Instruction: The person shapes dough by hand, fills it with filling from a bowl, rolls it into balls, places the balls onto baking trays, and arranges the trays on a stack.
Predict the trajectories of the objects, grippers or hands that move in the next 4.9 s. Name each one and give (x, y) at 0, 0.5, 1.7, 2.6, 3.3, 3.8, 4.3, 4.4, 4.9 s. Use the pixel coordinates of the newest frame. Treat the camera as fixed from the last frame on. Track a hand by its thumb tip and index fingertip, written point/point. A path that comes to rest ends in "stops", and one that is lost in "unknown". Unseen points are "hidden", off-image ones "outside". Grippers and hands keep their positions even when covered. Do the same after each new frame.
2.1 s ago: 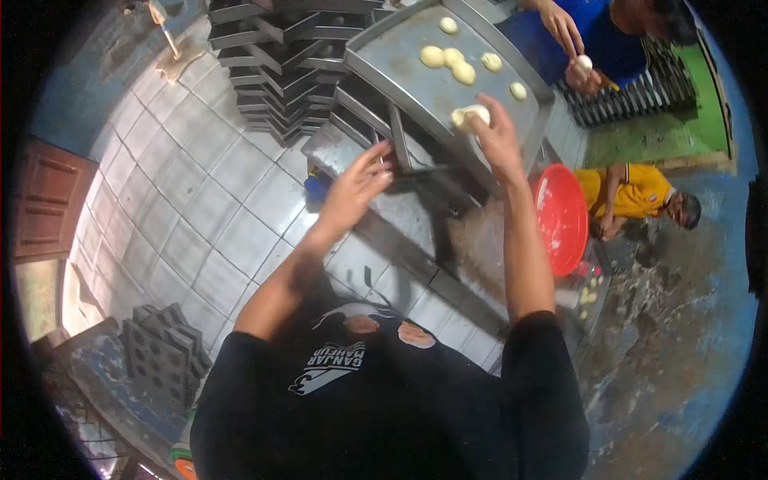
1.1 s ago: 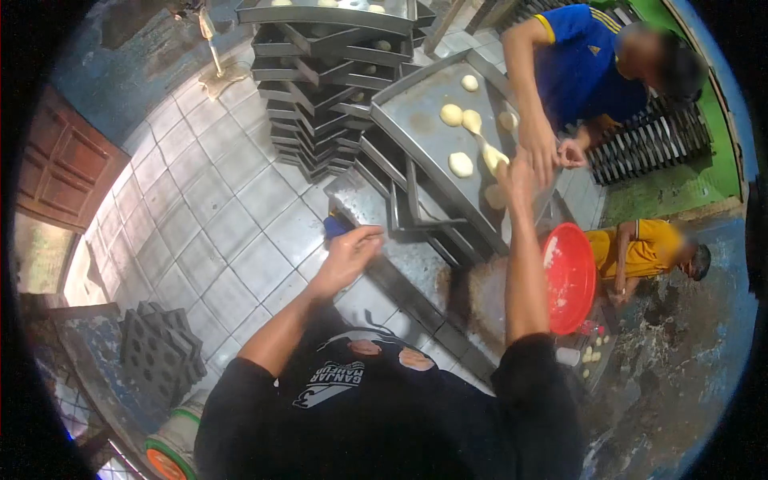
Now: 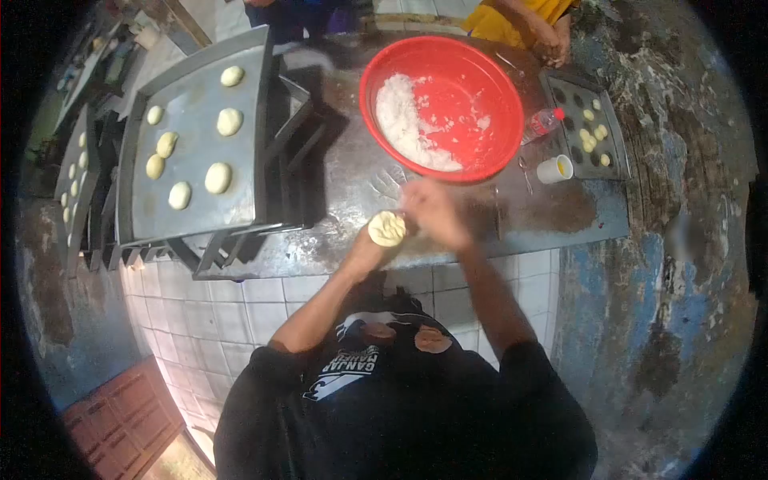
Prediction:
pale dough ball: (386, 228) (349, 167) (452, 261) (431, 302) (273, 298) (144, 207) stops
pale dough ball: (155, 167) (155, 167) (155, 167) (155, 167) (155, 167) (155, 167) (155, 167) (155, 167) (213, 232)
left hand: (400, 235)/(400, 218) (364, 168)/(364, 148) (473, 279)/(468, 246) (463, 313)/(456, 284) (249, 315)/(266, 263) (163, 319)/(155, 302) (144, 312)/(140, 299) (139, 306)/(133, 292) (156, 283)/(164, 267)
right hand: (412, 195)/(412, 186) (433, 135)/(432, 128) (480, 279)/(486, 256) (480, 318)/(499, 274) (267, 312)/(266, 282) (142, 216)/(135, 199) (128, 207)/(129, 194) (126, 184)/(125, 171) (160, 290)/(147, 280)

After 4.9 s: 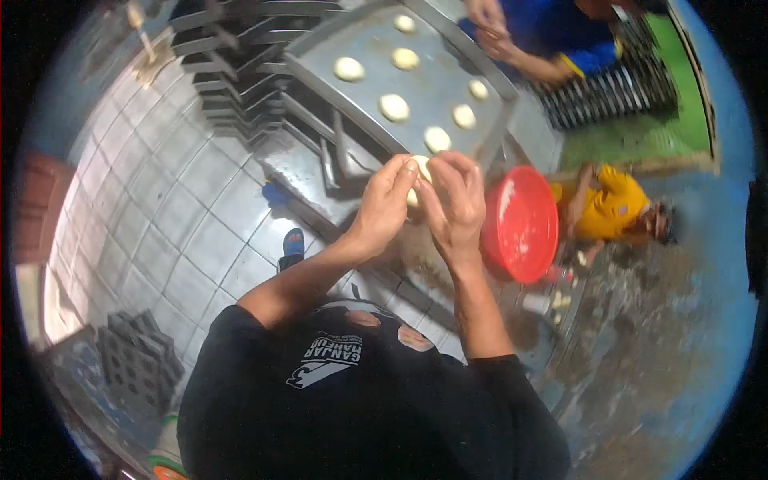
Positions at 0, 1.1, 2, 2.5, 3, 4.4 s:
pale dough ball: (419, 174) (464, 248) (509, 232) (506, 281) (502, 307) (446, 76)
left hand: (413, 166)/(421, 164) (483, 259)/(487, 240) (524, 244)/(522, 229) (522, 304)/(523, 288) (534, 325)/(533, 306) (365, 118)/(357, 86)
right hand: (425, 182)/(435, 162) (509, 231)/(508, 228) (527, 250)/(532, 236) (534, 311)/(545, 295) (525, 322)/(531, 303) (434, 74)/(443, 66)

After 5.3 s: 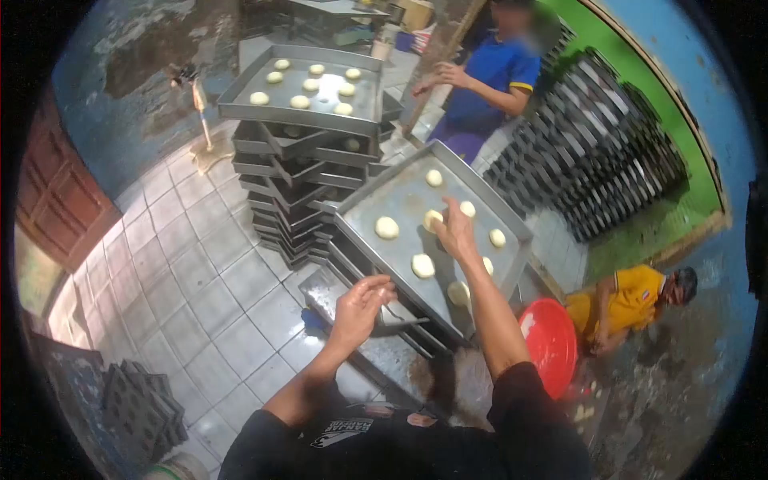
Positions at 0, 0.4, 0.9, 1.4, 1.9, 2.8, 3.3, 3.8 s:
pale dough ball: (433, 221) (487, 395) (504, 411) (510, 367) (520, 358) (520, 410) (502, 412) (483, 363)
left hand: (389, 295)/(391, 280) (492, 380)/(491, 386) (500, 415)/(497, 405) (523, 382)/(522, 362) (534, 367)/(534, 353) (533, 429)/(538, 410) (529, 433)/(527, 420) (501, 373)/(505, 355)
right hand: (436, 225)/(444, 207) (499, 405)/(506, 393) (518, 422)/(519, 415) (510, 379)/(511, 378) (522, 366)/(523, 364) (541, 421)/(550, 406) (527, 431)/(537, 410) (500, 390)/(495, 371)

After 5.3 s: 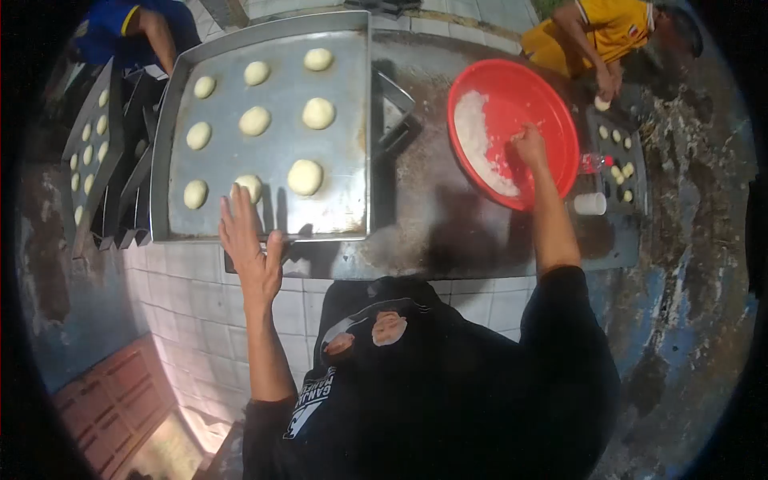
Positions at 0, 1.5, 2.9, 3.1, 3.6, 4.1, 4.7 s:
metal baking tray: (264, 132) (220, 154) (120, 187) (133, 175) (146, 190) stops
pale dough ball: (247, 187) (247, 187) (146, 202) (161, 190) stops
pale dough ball: (196, 193) (196, 193) (132, 223) (146, 211) stops
pale dough ball: (254, 120) (254, 120) (142, 174) (155, 163) stops
pale dough ball: (199, 134) (199, 134) (126, 198) (139, 188) stops
left hand: (284, 230)/(244, 193) (150, 236)/(149, 223) (119, 250)/(118, 238) (138, 239)/(140, 233) (197, 289)/(202, 292) (304, 329)/(304, 328) (405, 315)/(400, 309)
right hand: (512, 133)/(521, 122) (356, 179)/(376, 140) (175, 178)/(183, 173) (180, 183)/(182, 186) (270, 324)/(276, 316) (359, 375)/(363, 373) (417, 389)/(421, 387)

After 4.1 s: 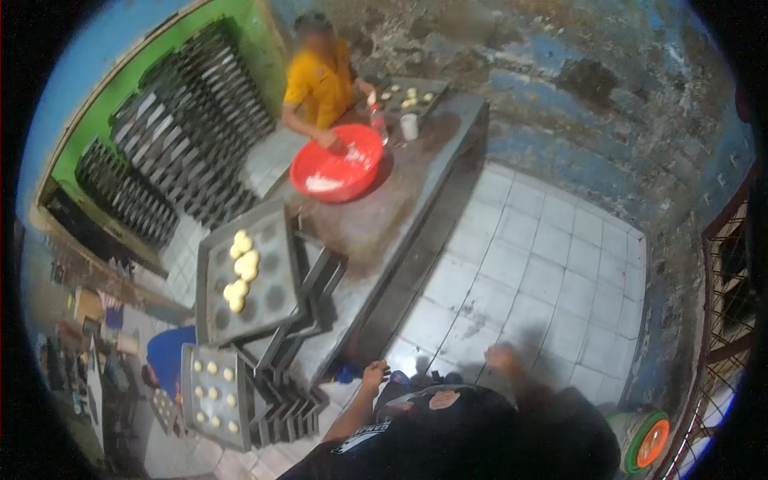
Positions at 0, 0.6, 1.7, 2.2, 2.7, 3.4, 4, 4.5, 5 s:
pale dough ball: (248, 272) (248, 272) (248, 272) (248, 272) (270, 203) (384, 166) (353, 185) (337, 194) (351, 165)
left hand: (385, 360)/(388, 363) (426, 283)/(425, 289) (405, 234)/(394, 241) (287, 247)/(274, 253) (281, 237)/(270, 243) (366, 159)/(368, 165) (359, 167)/(340, 175) (339, 176)/(326, 180) (357, 155)/(343, 160)
right hand: (482, 359)/(484, 357) (516, 307)/(518, 304) (439, 198)/(442, 199) (258, 223)/(265, 225) (268, 200)/(261, 196) (381, 147)/(375, 149) (367, 168)/(366, 166) (348, 179)/(345, 181) (353, 149)/(340, 151)

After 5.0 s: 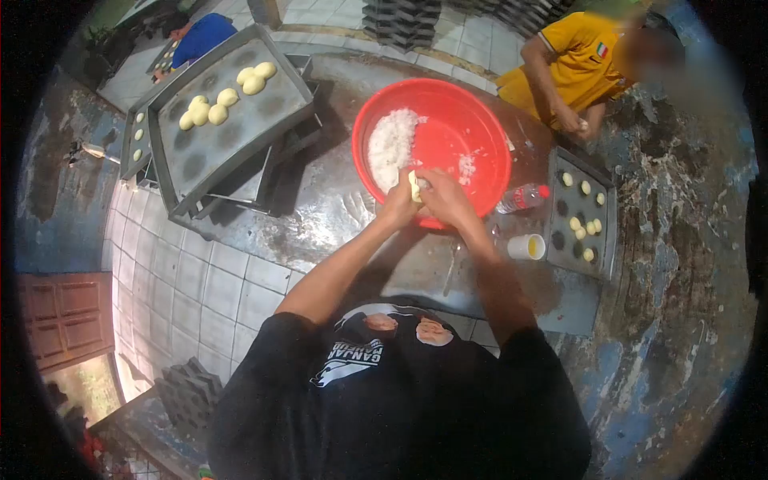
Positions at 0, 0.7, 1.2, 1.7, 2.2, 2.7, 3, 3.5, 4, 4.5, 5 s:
pale dough ball: (415, 186) (404, 240) (362, 253) (245, 214) (211, 186) (190, 166) stops
pale dough ball: (227, 97) (227, 97) (227, 97) (227, 97) (227, 97) (226, 96) (249, 138) (382, 253) (349, 231) (326, 173) (354, 166)
left hand: (425, 195)/(413, 172) (432, 259)/(426, 243) (379, 271)/(360, 226) (206, 210)/(230, 186) (153, 238)/(151, 227) (151, 229)/(150, 216) (196, 203)/(205, 192) (363, 245)/(372, 256) (357, 235)/(360, 218) (336, 169)/(331, 150) (362, 165)/(355, 146)
right hand: (425, 192)/(418, 167) (440, 263)/(442, 238) (376, 264)/(371, 254) (221, 216)/(223, 210) (179, 177)/(172, 165) (198, 99)/(199, 90) (223, 151)/(223, 132) (371, 274)/(374, 261) (384, 193)/(380, 185) (432, 151)/(436, 153) (421, 141)/(419, 137)

